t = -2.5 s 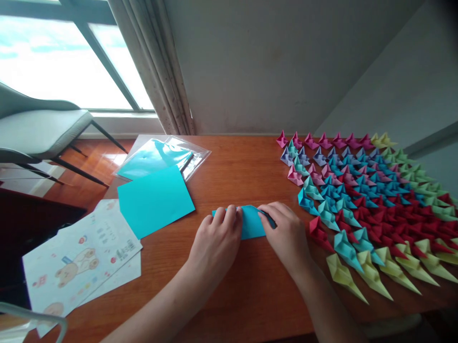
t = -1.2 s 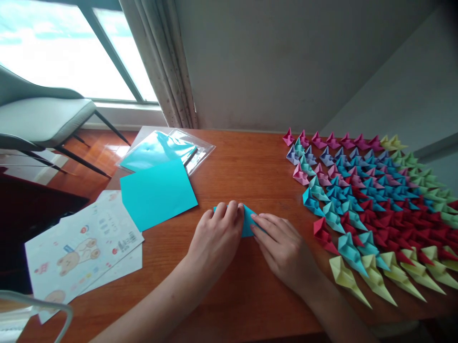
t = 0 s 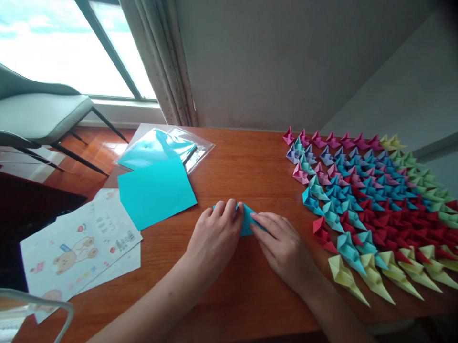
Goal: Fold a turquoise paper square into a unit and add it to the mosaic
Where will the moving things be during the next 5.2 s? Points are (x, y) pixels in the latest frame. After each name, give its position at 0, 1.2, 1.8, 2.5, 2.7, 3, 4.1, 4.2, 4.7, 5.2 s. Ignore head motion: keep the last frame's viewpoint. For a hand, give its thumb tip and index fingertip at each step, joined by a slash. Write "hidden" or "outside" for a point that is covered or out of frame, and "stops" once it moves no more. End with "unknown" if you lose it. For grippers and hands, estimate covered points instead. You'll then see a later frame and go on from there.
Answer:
folded turquoise paper: (245, 220) (244, 218) (247, 218) (246, 218) (245, 217) (246, 217) (264, 247) (262, 238) (254, 227) (251, 227)
left hand: (235, 221)/(241, 206) (241, 239)/(249, 220) (238, 238)/(248, 220) (238, 238)/(247, 222) (240, 237)/(247, 221) (239, 237)/(247, 222) (252, 240)/(256, 246) (247, 231)/(252, 231) (236, 228)/(245, 215) (237, 229)/(246, 211)
right hand: (260, 235)/(247, 226) (257, 208)/(251, 206) (248, 204)/(257, 209) (276, 228)/(288, 241) (276, 218)/(281, 230) (264, 216)/(270, 225) (289, 226)/(281, 211) (278, 226)/(274, 222) (267, 216)/(266, 218) (265, 221)/(261, 211)

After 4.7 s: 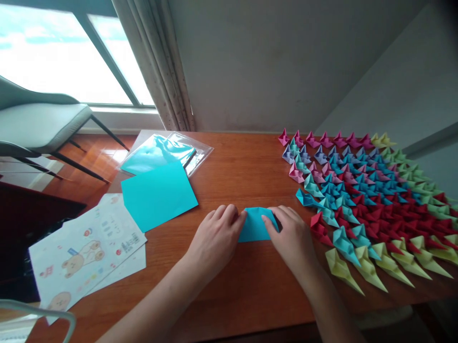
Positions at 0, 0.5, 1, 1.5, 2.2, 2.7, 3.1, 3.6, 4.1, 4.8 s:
left hand: (236, 227)/(245, 215) (238, 228)/(246, 210) (239, 228)/(245, 212) (239, 228)/(246, 211) (241, 229)/(246, 212) (241, 229)/(247, 219) (245, 237)/(248, 229) (246, 239)/(253, 225) stops
right hand: (266, 214)/(265, 216) (264, 219)/(260, 209) (265, 237)/(253, 226) (267, 240)/(254, 229) stops

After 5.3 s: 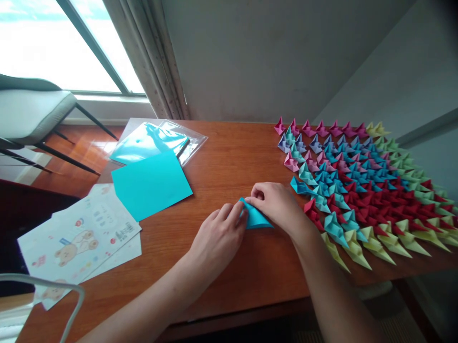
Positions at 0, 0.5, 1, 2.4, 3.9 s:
folded turquoise paper: (251, 215) (251, 216) (251, 215) (239, 210) (242, 201)
left hand: (239, 225)/(245, 214) (239, 225)/(245, 214) (238, 224)/(245, 215) (233, 200)/(232, 187) (229, 197)/(229, 188)
right hand: (247, 198)/(254, 202) (269, 217)/(275, 224) (275, 218)/(276, 223) (261, 202)/(259, 192) (247, 199)/(243, 199)

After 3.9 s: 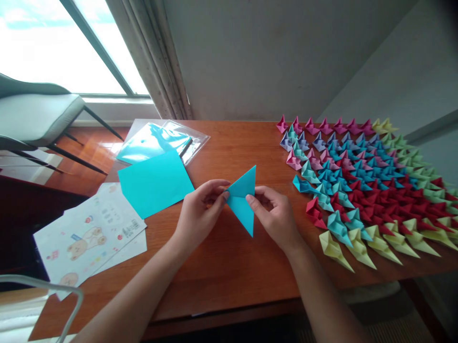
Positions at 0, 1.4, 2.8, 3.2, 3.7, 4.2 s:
folded turquoise paper: (243, 199) (238, 198) (239, 202) (237, 205) (232, 210) (231, 226)
left hand: (231, 195)/(231, 187) (241, 220)/(239, 179) (227, 210)/(236, 182) (219, 208)/(232, 184) (229, 210)/(238, 191) (237, 214)/(242, 205)
right hand: (248, 197)/(245, 197) (242, 208)/(240, 205) (252, 202)/(241, 196) (252, 201)/(241, 196) (255, 194)/(247, 192) (247, 200)/(245, 201)

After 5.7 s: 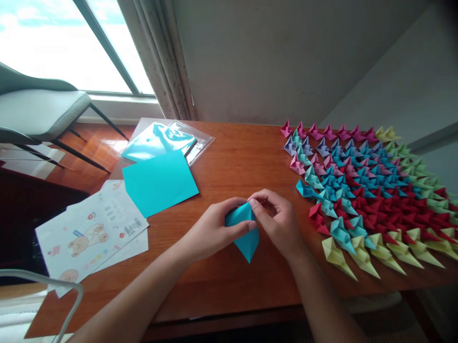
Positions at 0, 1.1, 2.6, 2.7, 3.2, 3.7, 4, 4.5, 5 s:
folded turquoise paper: (245, 230) (243, 213) (250, 217) (250, 218) (252, 219) (255, 223) (255, 226) (246, 227) (242, 220)
left hand: (257, 224)/(256, 208) (234, 191)/(240, 202) (247, 212)/(245, 214) (248, 212)/(246, 215) (247, 208)/(245, 215) (247, 210)/(246, 216) (249, 213)/(246, 220) (246, 207)/(240, 219) (237, 200)/(236, 208)
right hand: (253, 202)/(249, 206) (255, 204)/(243, 195) (254, 201)/(250, 198) (253, 202)/(249, 202) (256, 200)/(253, 200) (257, 199)/(255, 203) (259, 199)/(257, 209) (247, 205)/(244, 209) (250, 204)/(246, 208)

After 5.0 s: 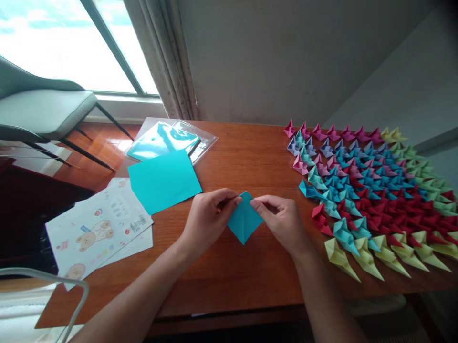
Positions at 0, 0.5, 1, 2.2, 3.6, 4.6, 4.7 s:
folded turquoise paper: (244, 218) (242, 213) (248, 205) (247, 199) (248, 210) (244, 212) (245, 212)
left hand: (240, 199)/(238, 206) (238, 197)/(236, 202) (238, 194)/(234, 201) (236, 189)/(237, 193) (241, 210)/(248, 206) (232, 210)/(247, 206) (235, 216)/(249, 209)
right hand: (252, 203)/(248, 207) (253, 201)/(251, 206) (263, 195)/(258, 200) (263, 194)/(260, 202) (267, 205)/(260, 199) (257, 211)/(247, 211) (257, 211)/(248, 210)

